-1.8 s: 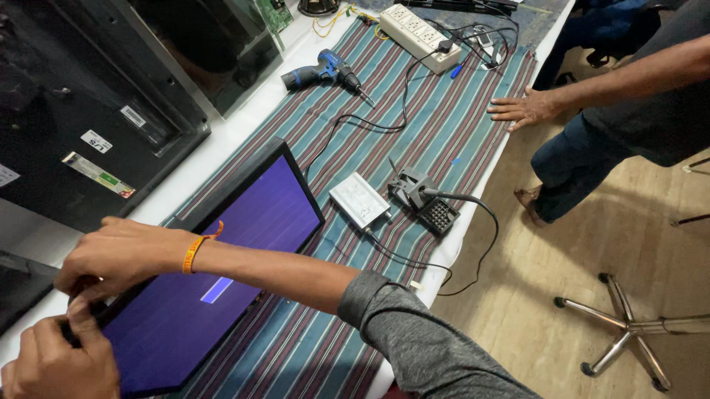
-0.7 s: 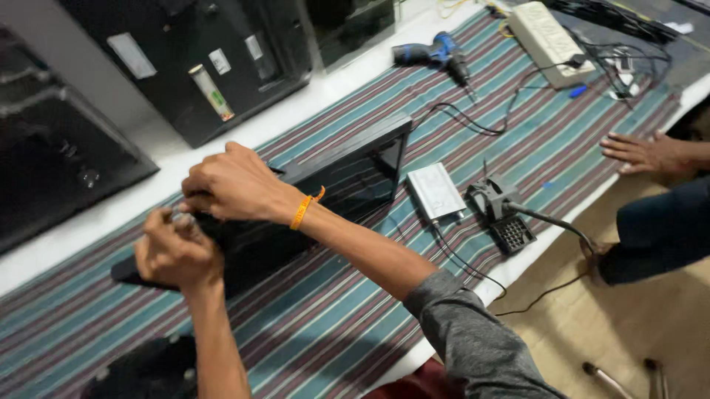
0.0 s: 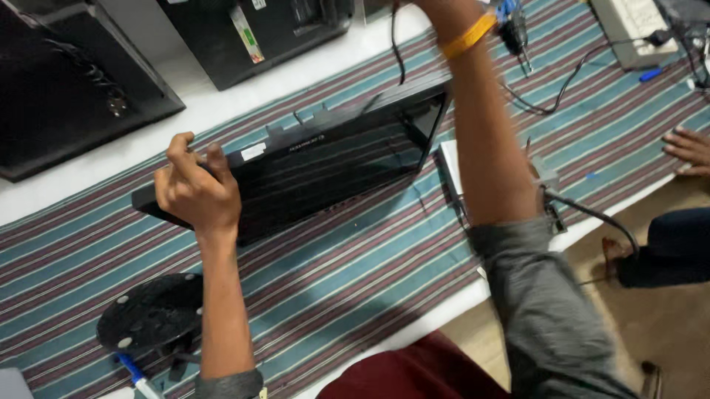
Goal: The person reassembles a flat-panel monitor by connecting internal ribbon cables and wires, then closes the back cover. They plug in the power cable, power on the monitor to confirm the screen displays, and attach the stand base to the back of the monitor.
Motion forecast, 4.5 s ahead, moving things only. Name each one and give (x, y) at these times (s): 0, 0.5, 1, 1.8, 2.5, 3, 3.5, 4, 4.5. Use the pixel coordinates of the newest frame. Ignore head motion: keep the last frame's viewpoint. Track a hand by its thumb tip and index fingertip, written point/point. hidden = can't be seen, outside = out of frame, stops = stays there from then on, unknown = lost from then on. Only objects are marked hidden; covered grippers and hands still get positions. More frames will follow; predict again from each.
black flat-panel monitor: (311, 166) (314, 164) (342, 161) (383, 257) (367, 266) stops
long red-handled screwdriver: hidden hidden hidden (239, 295) (239, 295) (237, 274) (389, 255) (415, 286) (430, 277)
left hand: (212, 145)/(191, 138) (270, 159)/(224, 156) (271, 197)/(246, 173) (357, 360)/(357, 357) (240, 343)/(237, 335) (243, 344)/(242, 335) (313, 286)/(321, 284) (337, 284)/(346, 283) (348, 284)/(360, 289)

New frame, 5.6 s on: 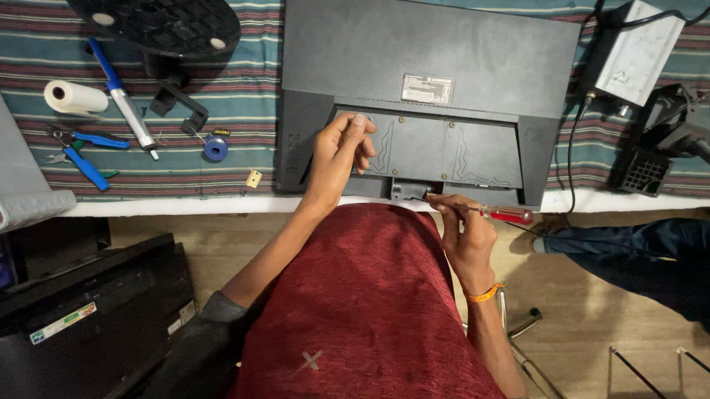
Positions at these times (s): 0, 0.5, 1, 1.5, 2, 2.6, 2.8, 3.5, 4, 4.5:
long red-handled screwdriver: (486, 211) (489, 214) (482, 213) (459, 214) (446, 215) (445, 231) (432, 223) (441, 219) (434, 218) (431, 213)
left hand: (359, 119)/(373, 134) (362, 118)/(376, 134) (363, 118)/(376, 134) (364, 118)/(377, 134) (392, 158)/(395, 151) (428, 231)/(469, 206) (412, 231)/(438, 185) (355, 202)/(360, 191) (348, 212)/(355, 202) (325, 169)/(331, 165)
right hand: (443, 202)/(446, 204) (445, 204)/(450, 203) (441, 204)/(445, 203) (429, 209)/(429, 202) (415, 202)/(425, 209) (445, 248)/(456, 224) (437, 223)/(458, 209) (430, 216)/(479, 181) (426, 210)/(463, 172) (426, 206)/(464, 172)

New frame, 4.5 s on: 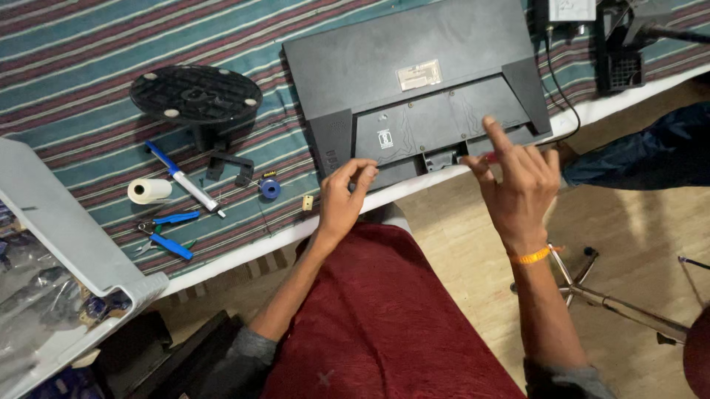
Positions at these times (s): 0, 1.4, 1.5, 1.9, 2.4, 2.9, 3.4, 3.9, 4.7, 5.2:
long red-handled screwdriver: (479, 160) (486, 154) (488, 158) (496, 150) (363, 55) (353, 46) stops
black monitor stand with oval base: (196, 96) (196, 96) (196, 96) (196, 96) (209, 100) (337, 79) (479, 202) (477, 194) (467, 202) (482, 203)
left hand: (373, 168)/(374, 165) (378, 150)/(378, 147) (377, 151)/(377, 147) (364, 141)/(364, 136) (226, 118)/(219, 125) (319, 142)/(308, 136) (449, 218)/(457, 207) (452, 207)/(451, 192) (445, 239)/(439, 205) (296, 154)/(296, 135)
right hand: (469, 162)/(493, 116) (472, 156)/(492, 111) (475, 155)/(497, 115) (498, 145)/(525, 113) (378, 73)/(371, 60) (393, 159)/(450, 95) (461, 213)/(513, 182) (468, 206)/(508, 174) (465, 213)/(488, 178) (486, 203)/(509, 177)

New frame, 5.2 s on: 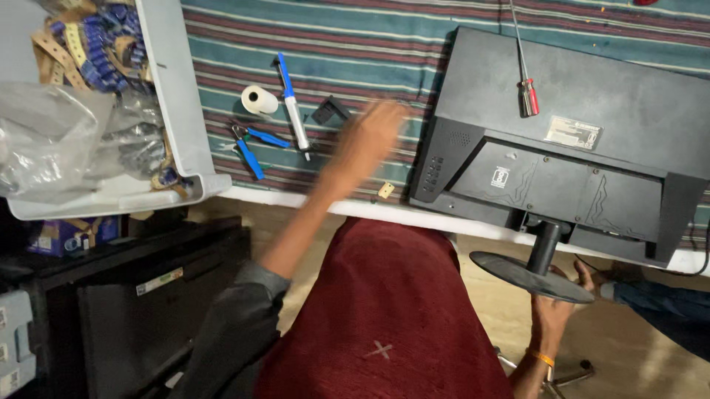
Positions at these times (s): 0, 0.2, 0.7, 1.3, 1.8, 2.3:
black monitor stand with oval base: (532, 275) (534, 276) (520, 270) (523, 270) (524, 269) (556, 277)
black plastic hinge cover: (332, 112) (347, 124) (457, 126) (527, 178) (551, 95) (557, 282)
left hand: (397, 136)/(408, 119) (331, 111)/(353, 87) (448, 131)/(456, 114) (519, 180)/(528, 187) (531, 102)/(521, 98) (533, 283)/(529, 277)
right hand: (534, 276)/(574, 267) (535, 276)/(575, 265) (517, 273)/(566, 263) (514, 273)/(561, 262) (532, 274)/(543, 270) (543, 281)/(551, 271)

